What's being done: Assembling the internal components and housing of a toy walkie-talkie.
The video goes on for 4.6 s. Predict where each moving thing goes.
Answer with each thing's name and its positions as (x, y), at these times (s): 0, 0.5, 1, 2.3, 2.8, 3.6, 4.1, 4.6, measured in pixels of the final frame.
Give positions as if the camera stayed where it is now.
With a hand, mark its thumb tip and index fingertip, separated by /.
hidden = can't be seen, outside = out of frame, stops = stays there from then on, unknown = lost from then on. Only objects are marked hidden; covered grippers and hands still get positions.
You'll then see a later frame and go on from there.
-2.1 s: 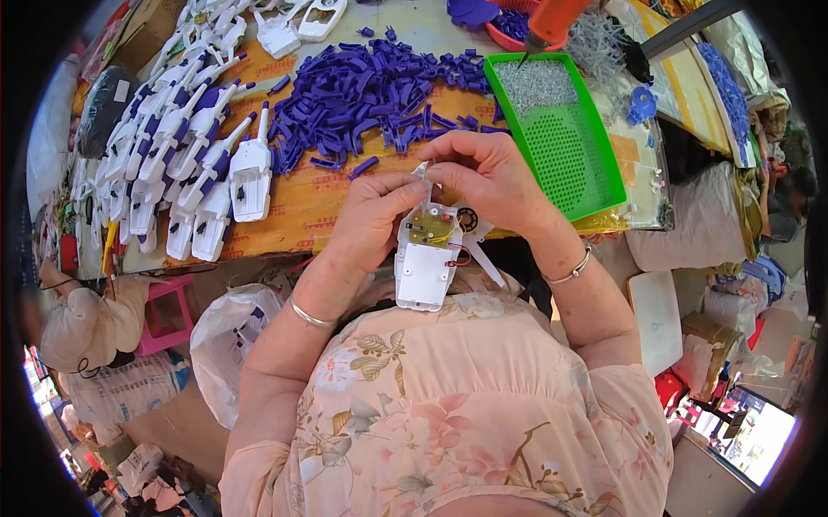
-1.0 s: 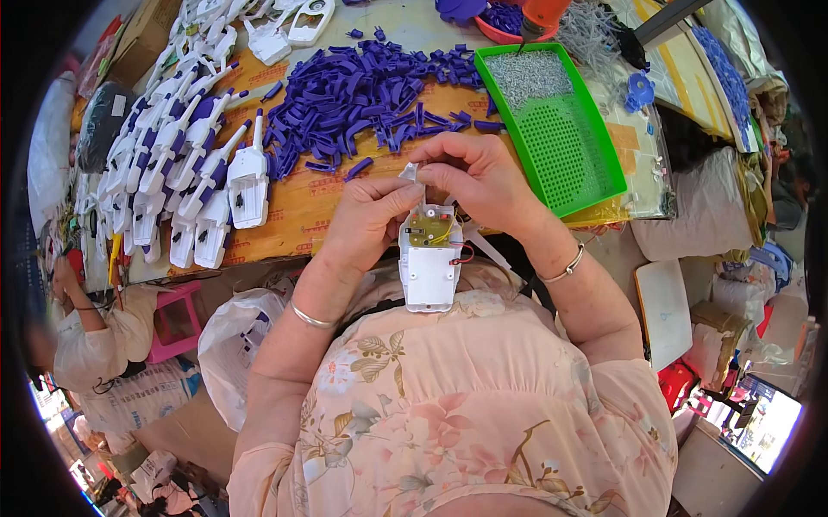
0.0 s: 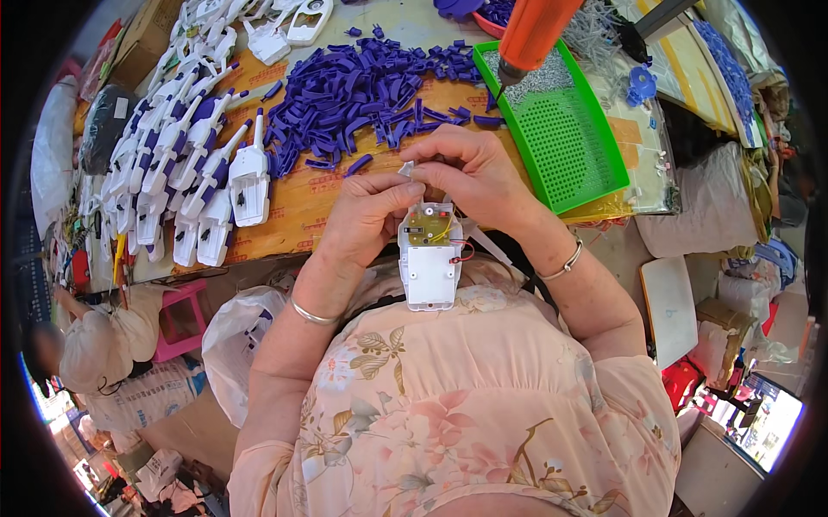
white walkie-talkie back housing with circuit board: (431, 252) (430, 257) (415, 242) (435, 228) (437, 229) (446, 231) stops
white walkie-talkie front cover with speaker: (467, 222) (455, 207) (446, 207) (465, 199) (466, 198) (478, 203) stops
orange electric screwdriver: (537, 26) (537, 26) (612, 17) (640, 56) (668, 68) (577, 98) (559, 103) (560, 103)
left hand: (415, 185)/(423, 182) (411, 197)/(422, 198) (400, 183)/(410, 187) (415, 175)/(423, 176) (420, 173)/(428, 179) (429, 165)/(437, 170) stops
right hand: (416, 172)/(403, 159) (615, 7)/outside (594, 63)/(590, 5) (600, 41)/(613, 52) (624, 50)/(631, 50) (437, 148)/(472, 113) (424, 150)/(462, 117) (426, 139)/(463, 123)

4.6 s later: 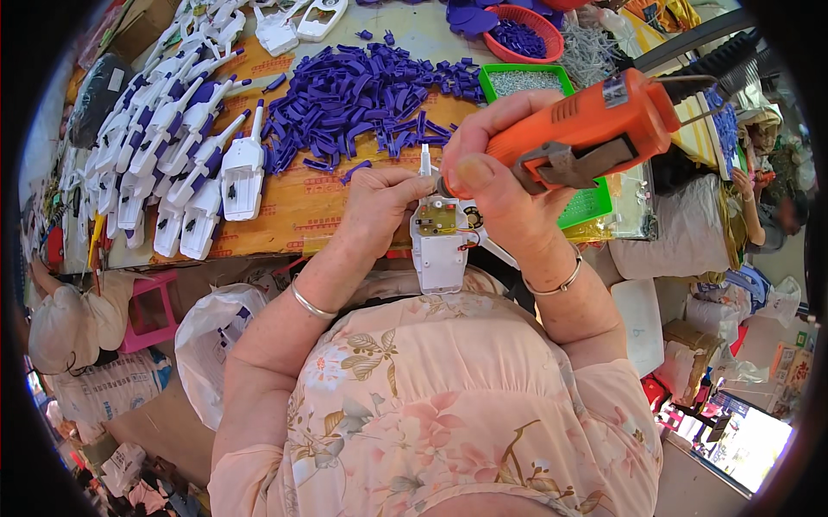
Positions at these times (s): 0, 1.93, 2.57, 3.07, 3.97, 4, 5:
white walkie-talkie back housing with circuit board: (439, 242) (366, 230) (373, 226) (379, 221) (385, 224) (384, 224) (397, 228)
white walkie-talkie front cover with speaker: (474, 221) (419, 206) (423, 204) (426, 204) (432, 203) (431, 203) (440, 213)
orange electric screwdriver: (569, 136) (619, 16) stops
left hand: (431, 179)/(436, 184) (377, 175)/(387, 157) (376, 198)/(382, 168) (385, 194)/(392, 169) (390, 192)/(398, 171) (389, 193)/(397, 172) (411, 196)/(416, 181)
right hand: (450, 155)/(482, 144) (447, 229)/(432, 206) (477, 131)/(472, 125) (462, 132)/(470, 117) (474, 129)/(470, 123) (472, 129)/(469, 124) (427, 162)/(412, 154)

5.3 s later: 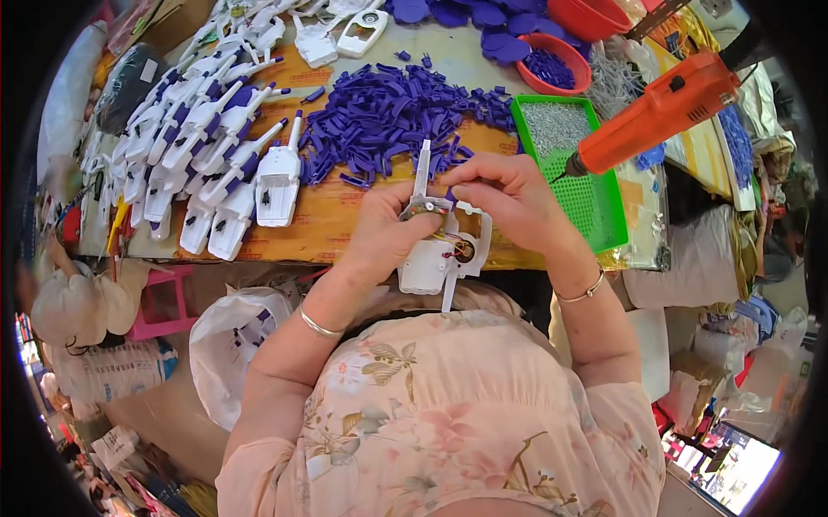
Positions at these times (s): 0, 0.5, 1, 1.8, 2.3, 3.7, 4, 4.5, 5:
white walkie-talkie back housing with circuit board: (424, 249) (428, 254) (427, 254) (427, 259) (427, 263) (424, 262) (423, 262) (418, 259) (391, 237)
white walkie-talkie front cover with speaker: (468, 240) (470, 245) (466, 246) (470, 249) (473, 250) (471, 250) (472, 250) (468, 249) (439, 217)
small purple plastic knob: (450, 195) (448, 210) (441, 210) (440, 211) (442, 217) (441, 216) (442, 216) (434, 199) (393, 175)
left hand: (442, 221)/(450, 200) (443, 223)/(454, 207) (441, 224)/(453, 206) (438, 227)/(448, 204) (442, 233)/(454, 210) (439, 230)/(450, 211) (439, 231)/(450, 209) (434, 216)/(438, 202) (394, 192)/(391, 175)
right hand: (459, 194)/(447, 188) (454, 197)/(444, 196) (449, 195)/(442, 193) (446, 198)/(437, 198) (449, 203)/(440, 203) (446, 203)/(438, 203) (445, 204)/(437, 204) (458, 197)/(451, 178) (473, 243)/(461, 233)

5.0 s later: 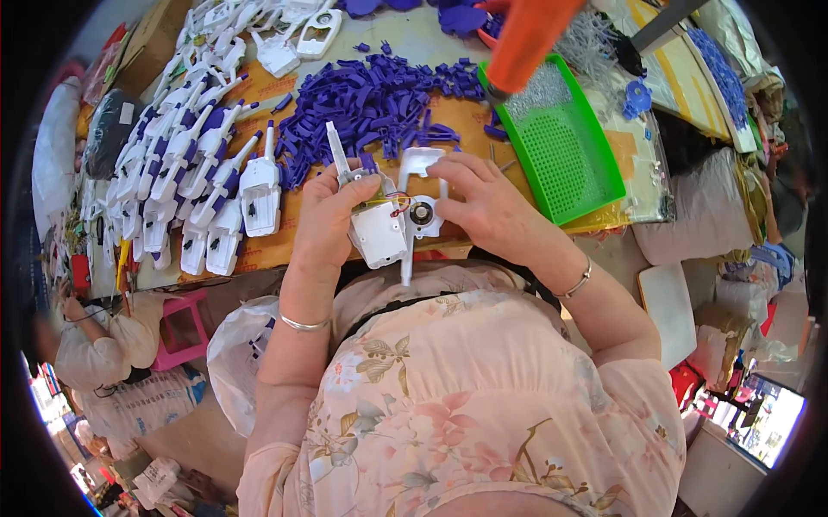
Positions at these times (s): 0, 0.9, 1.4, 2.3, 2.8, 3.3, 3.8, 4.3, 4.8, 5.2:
white walkie-talkie back housing with circuit board: (375, 224) (412, 200) (404, 196) (414, 207) (394, 195) (401, 174) (398, 180) (402, 199) (408, 196) (409, 197)
white walkie-talkie front cover with speaker: (422, 196) (436, 174) (431, 177) (439, 169) (416, 192) (412, 233) (418, 228) (423, 188) (431, 181) (433, 180)
small purple plastic knob: (367, 163) hidden hidden (387, 155) (382, 151) (375, 155) (379, 159) (386, 155) hidden hidden
left hand: (371, 179)/(366, 163) (412, 173)/(412, 151) (402, 167)/(395, 147) (408, 183)/(401, 155) (404, 171)/(391, 150) (406, 184)/(402, 154) (399, 182)/(396, 162) (405, 171)/(403, 155) (406, 200)/(410, 159) (407, 200)/(415, 162)
right hand: (461, 218)/(446, 209) (429, 212)/(436, 139) (435, 224)/(423, 146) (432, 215)/(430, 147) (420, 228)/(425, 158) (427, 258)/(415, 202) (426, 262)/(418, 200) (419, 227)/(434, 158) (423, 217)/(442, 154) (422, 224)/(438, 157)

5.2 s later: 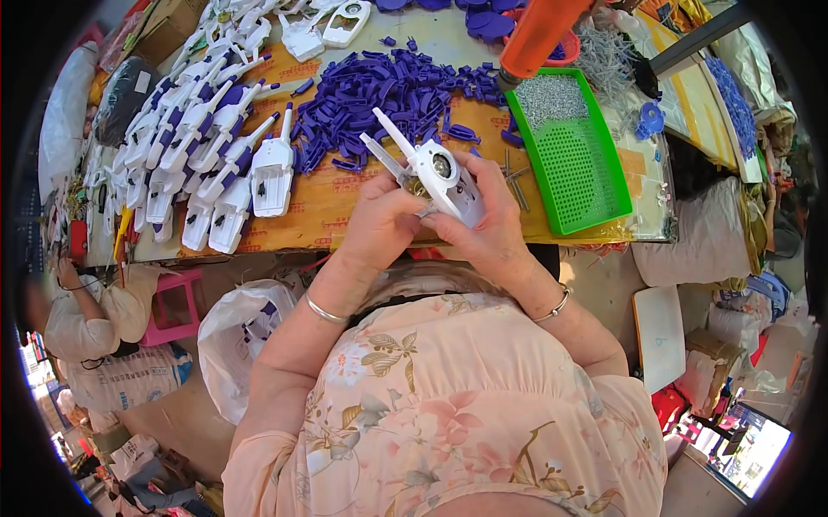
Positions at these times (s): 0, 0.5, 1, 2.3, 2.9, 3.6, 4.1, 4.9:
white walkie-talkie back housing with circuit board: (422, 194) (429, 203) (430, 208) (432, 207) (432, 204) (471, 174) (471, 170) (462, 174)
white walkie-talkie front cover with speaker: (448, 180) (458, 179) (467, 178) (441, 196) (441, 194) (486, 166) (488, 163) (479, 164)
small purple plastic knob: hidden hidden hidden (410, 156) (412, 156) (474, 123) (477, 122) (462, 123)
curved purple plastic side button: hidden hidden hidden hidden hidden hidden (352, 183) (429, 196)
left hand: (420, 196)/(431, 160) (420, 188)/(427, 163) (420, 187)/(425, 165) (420, 200)/(427, 165) (432, 210)/(430, 154) (359, 177)/(359, 154) (357, 187)/(355, 174) (435, 209)/(446, 188)
right hand: (432, 221)/(454, 157) (439, 224)/(467, 154) (448, 220)/(474, 157) (445, 228)/(458, 169) (445, 236)/(459, 168) (471, 203)/(500, 149) (471, 201)/(497, 148) (465, 206)/(493, 149)

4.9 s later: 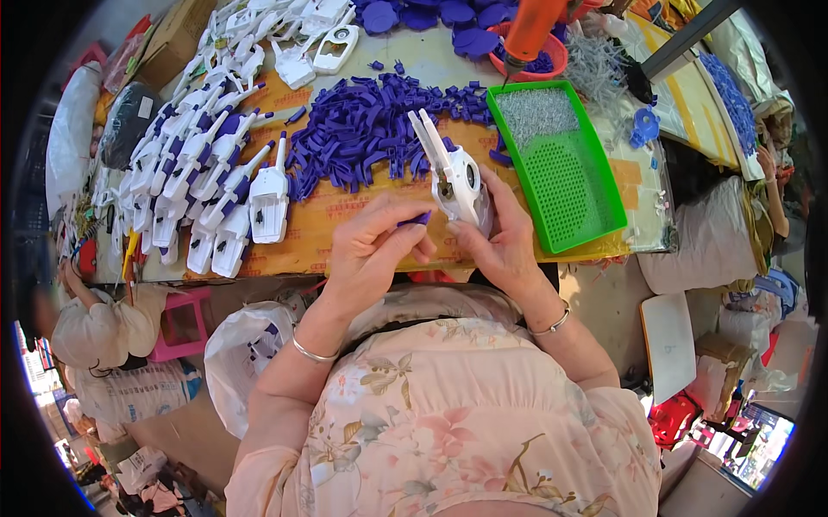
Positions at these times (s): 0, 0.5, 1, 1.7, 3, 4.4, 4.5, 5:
white walkie-talkie back housing with circuit board: (450, 195) (446, 197) (443, 197) (444, 200) (442, 207) (437, 227) stops
white walkie-talkie front cover with speaker: (467, 185) (461, 187) (459, 187) (454, 187) (453, 196) (441, 216) stops
small purple plastic knob: (449, 145) (440, 147) (437, 148) hidden (426, 157) (410, 179) stops
curved purple plastic side button: (415, 220) (431, 217) (431, 209) (426, 206) (420, 204) (409, 224) (408, 225) hidden
left hand: (421, 233)/(431, 211) (415, 222)/(427, 209) (414, 214)/(423, 202) (427, 210)/(416, 195) (432, 210)/(417, 172) (426, 240)/(428, 175) (426, 245)/(430, 176) (430, 237)/(431, 181)
right hand: (455, 227)/(480, 169) (451, 227)/(479, 169) (451, 228)/(475, 167) (446, 227)/(473, 167) (444, 236)/(469, 173) (443, 243)/(461, 191) (442, 246)/(460, 193) (440, 249)/(458, 195)

